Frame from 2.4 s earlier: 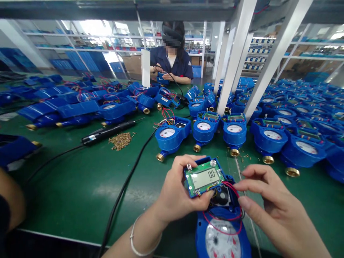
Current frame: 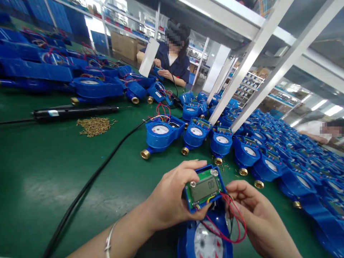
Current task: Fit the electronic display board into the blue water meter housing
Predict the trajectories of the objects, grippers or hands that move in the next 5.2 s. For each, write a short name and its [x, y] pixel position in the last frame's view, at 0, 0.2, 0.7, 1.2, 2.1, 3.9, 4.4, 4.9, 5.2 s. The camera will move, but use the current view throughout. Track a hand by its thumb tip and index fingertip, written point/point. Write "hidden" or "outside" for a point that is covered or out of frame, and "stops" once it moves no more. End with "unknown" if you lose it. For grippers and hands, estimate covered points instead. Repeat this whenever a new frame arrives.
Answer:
LCD display board in blue tray: [204, 188] [204, 188] [205, 190] [206, 191] [206, 189] hidden hidden [210, 197] [208, 196]
left hand: [207, 206]/[200, 183] [207, 205]/[202, 183] [207, 210]/[203, 177] [208, 216]/[204, 178] [208, 212]/[201, 178] unknown
right hand: [231, 207]/[226, 191] [229, 199]/[226, 199] [229, 189]/[224, 188] [227, 197]/[223, 191] [227, 199]/[227, 185] unknown

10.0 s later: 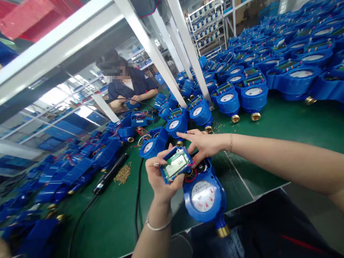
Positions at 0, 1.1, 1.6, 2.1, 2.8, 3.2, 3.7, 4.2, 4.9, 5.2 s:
LCD display board in blue tray: [176, 164] [177, 162] [180, 161] [181, 164] [179, 165] [182, 163] [183, 163] [179, 166] [186, 170] [188, 165]
blue water meter housing with dial: [203, 193] [203, 193] [204, 197] [204, 196] [202, 196] [201, 196] [201, 196] [198, 197] [195, 184] [196, 185]
left hand: [185, 175]/[165, 166] [184, 172]/[167, 163] [185, 170]/[168, 162] [187, 176]/[169, 166] [183, 177]/[169, 164] [184, 174]/[171, 162] [185, 175]/[173, 161] [183, 177]/[170, 163] [190, 180]/[177, 165] [185, 174]/[177, 168]
right hand: [192, 172]/[184, 160] [189, 166]/[187, 164] [191, 191]/[189, 162] [193, 177]/[192, 172] unknown

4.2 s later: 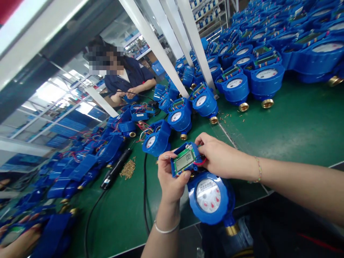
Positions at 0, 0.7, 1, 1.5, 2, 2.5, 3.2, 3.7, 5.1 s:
LCD display board in blue tray: [185, 161] [192, 165] [194, 159] [196, 162] stops
blue water meter housing with dial: [208, 193] [203, 181] [205, 183] [208, 186] [208, 192] stops
left hand: [190, 173]/[175, 158] [198, 175]/[182, 159] [192, 169]/[183, 162] [200, 172]/[186, 157] [200, 172]/[185, 160] stops
right hand: [202, 161]/[200, 164] [206, 170]/[194, 164] unknown

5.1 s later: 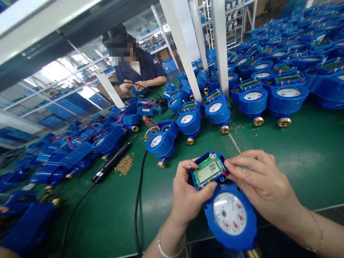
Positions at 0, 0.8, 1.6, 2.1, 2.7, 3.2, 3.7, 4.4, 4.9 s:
LCD display board in blue tray: [209, 172] [204, 168] [208, 165] [212, 164] [219, 168] [230, 171] [227, 173] [218, 175] [220, 174]
blue water meter housing with dial: [228, 209] [228, 209] [229, 208] [230, 209] [232, 216] [249, 211] [249, 213] [235, 216] [238, 214]
left hand: [215, 183]/[197, 170] [211, 180]/[192, 168] [216, 176]/[197, 164] [220, 177]/[201, 164] [230, 188]/[205, 158] [222, 199]/[205, 167] [214, 199]/[201, 169] [212, 197]/[199, 173] [214, 199]/[202, 169]
right hand: [232, 174]/[224, 168] [218, 171]/[216, 172] [212, 195]/[206, 165] [212, 184]/[215, 162] [219, 182]/[216, 165] [242, 188]/[241, 175] [246, 185]/[234, 166] [229, 184]/[223, 164] [226, 188]/[224, 158]

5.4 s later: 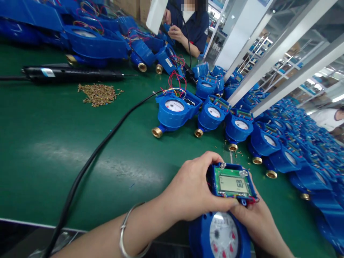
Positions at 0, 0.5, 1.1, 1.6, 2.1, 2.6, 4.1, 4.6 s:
LCD display board in blue tray: [234, 184] [230, 181] stops
blue water meter housing with dial: [221, 231] [218, 225] stops
left hand: [237, 203]/[225, 167] [236, 198]/[223, 166] [230, 195]/[222, 165] stops
right hand: [227, 200]/[232, 171] [253, 205]/[251, 193] [247, 201]/[243, 195] [246, 194]/[244, 192] [241, 202]/[241, 197] [240, 201]/[238, 206] [246, 199]/[238, 192] [242, 200]/[237, 197]

